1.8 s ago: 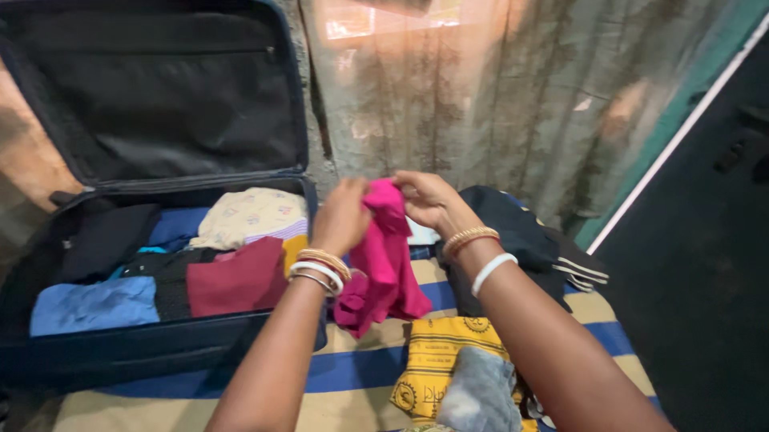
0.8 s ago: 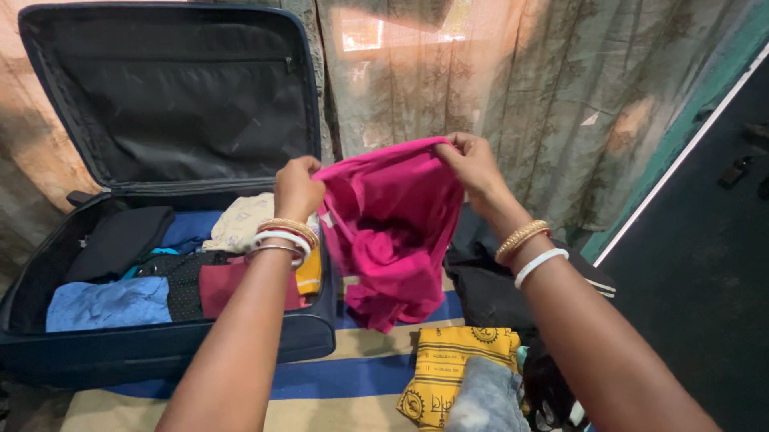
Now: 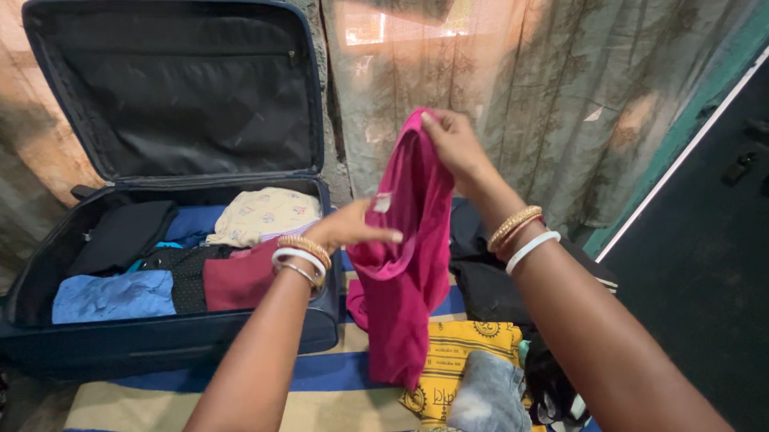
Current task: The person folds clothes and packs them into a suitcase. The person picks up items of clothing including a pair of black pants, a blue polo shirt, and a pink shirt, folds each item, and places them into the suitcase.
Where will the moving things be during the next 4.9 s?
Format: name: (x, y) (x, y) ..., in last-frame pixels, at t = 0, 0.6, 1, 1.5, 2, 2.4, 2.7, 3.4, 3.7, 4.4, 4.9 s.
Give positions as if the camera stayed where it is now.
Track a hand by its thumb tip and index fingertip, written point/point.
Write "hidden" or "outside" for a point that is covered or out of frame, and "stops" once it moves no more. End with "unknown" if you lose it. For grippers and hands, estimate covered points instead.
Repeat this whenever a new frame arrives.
bright pink shirt: (406, 250) (398, 233) (401, 257) (392, 228) (394, 253) (399, 253) (397, 258) (370, 218) (370, 225) stops
left hand: (397, 232)/(393, 198) (333, 177)/(340, 183) (414, 189)/(394, 156) (372, 146)/(373, 149) (362, 210)/(353, 169) (362, 166)/(368, 180) (387, 170)/(395, 171) (375, 119)/(355, 102) (382, 128)/(362, 109) (375, 131)/(366, 120) (353, 131)/(341, 123)
right hand: (422, 118)/(407, 125) (435, 145)/(437, 145) (412, 153)/(413, 164) (448, 163)/(435, 155) (434, 157)/(431, 156) (421, 159)/(423, 159) (398, 164)/(389, 168) (395, 186)/(392, 184) (395, 164)/(392, 168) (408, 152)/(403, 149) (431, 163)/(439, 157)

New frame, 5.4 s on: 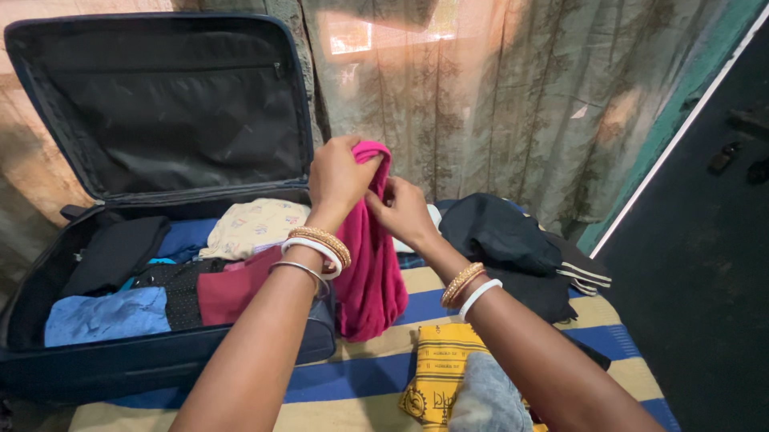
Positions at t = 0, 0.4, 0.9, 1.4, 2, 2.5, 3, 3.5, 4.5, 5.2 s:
bright pink shirt: (367, 250) (366, 219) (365, 200) (383, 260) (381, 217) (384, 228) (388, 226) (388, 206) (378, 187) (397, 221)
left hand: (374, 154)/(360, 138) (355, 118)/(333, 106) (285, 102)/(272, 99) (384, 160)/(377, 148) (340, 159)/(344, 149) (344, 154)/(333, 156) (370, 129)/(379, 115) (375, 184)/(366, 166) (355, 192)/(355, 177) (374, 212)/(391, 207)
right hand: (365, 195)/(379, 192) (396, 215)/(401, 193) (429, 143)/(418, 146) (388, 200)/(375, 175) (418, 152)/(411, 151) (407, 132)/(424, 134) (378, 137)/(373, 122) (403, 104)/(397, 100) (412, 70)/(405, 68) (419, 88)/(413, 81)

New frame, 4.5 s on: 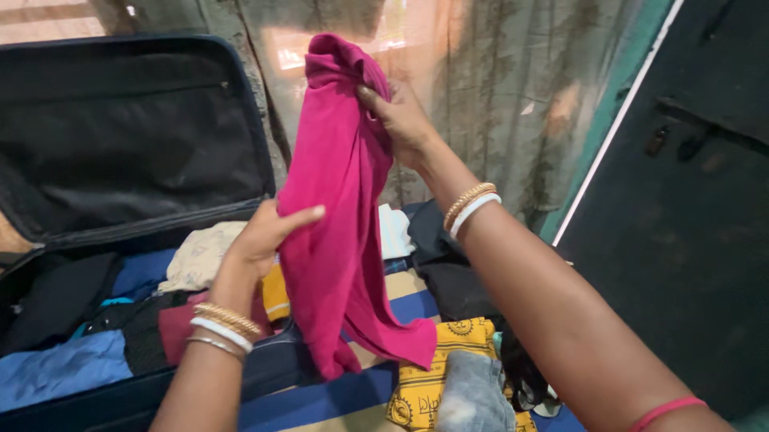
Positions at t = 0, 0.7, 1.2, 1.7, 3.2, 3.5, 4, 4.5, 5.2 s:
bright pink shirt: (339, 204) (361, 235) (338, 273) (343, 262) (370, 275) (363, 272) (325, 237) (331, 246) (345, 239)
left hand: (316, 211)/(315, 196) (337, 230)/(354, 222) (286, 191)/(315, 186) (291, 188)/(323, 188) (344, 234)/(354, 222) (332, 213)/(352, 217) (277, 223)/(304, 205) (280, 223)/(307, 207) (309, 242)/(331, 230)
right hand: (359, 87)/(352, 85) (368, 103)/(362, 96) (344, 197)/(347, 211) (372, 163)/(376, 169) (340, 202)/(348, 205) (341, 185)/(347, 180) (351, 199)/(350, 198) (364, 196)/(364, 194) (381, 215)/(362, 217)

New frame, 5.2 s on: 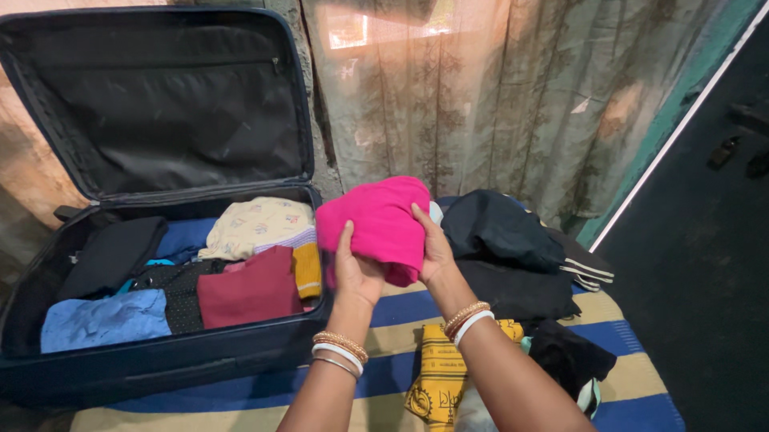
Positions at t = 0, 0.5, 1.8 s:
bright pink shirt: (379, 223) (387, 218) (386, 252)
left hand: (343, 223)/(366, 213) (346, 238)/(405, 254) (346, 226)/(359, 223)

